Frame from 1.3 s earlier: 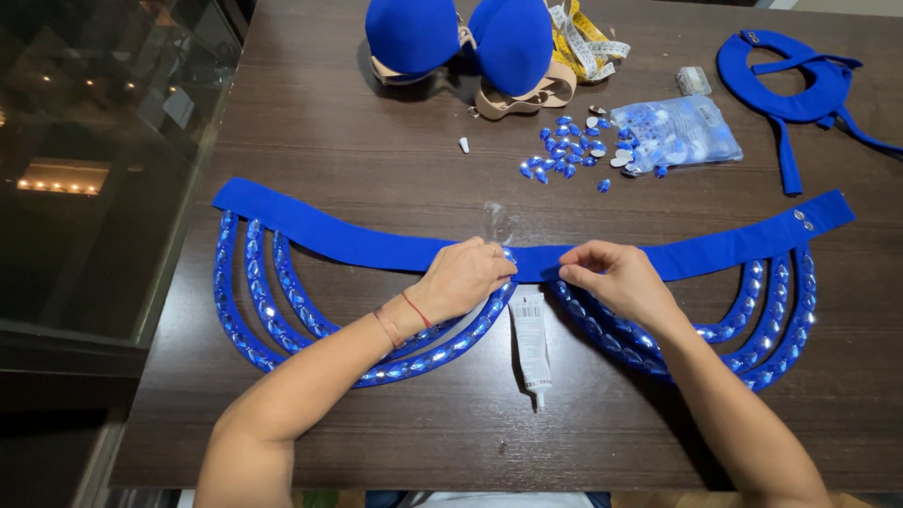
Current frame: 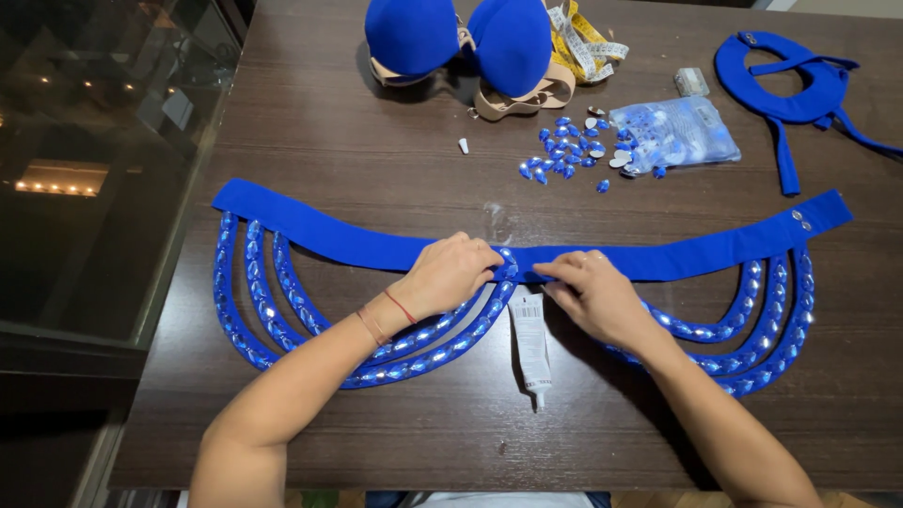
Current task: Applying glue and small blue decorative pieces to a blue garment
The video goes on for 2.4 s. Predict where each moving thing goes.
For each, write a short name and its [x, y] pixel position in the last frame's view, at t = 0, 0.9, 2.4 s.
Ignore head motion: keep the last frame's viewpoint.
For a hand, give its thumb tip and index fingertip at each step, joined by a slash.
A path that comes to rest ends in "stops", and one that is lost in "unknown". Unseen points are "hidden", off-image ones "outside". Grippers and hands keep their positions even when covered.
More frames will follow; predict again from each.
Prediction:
right hand: [550, 288]/[536, 270] [537, 293]/[515, 269] [589, 256]/[579, 240]

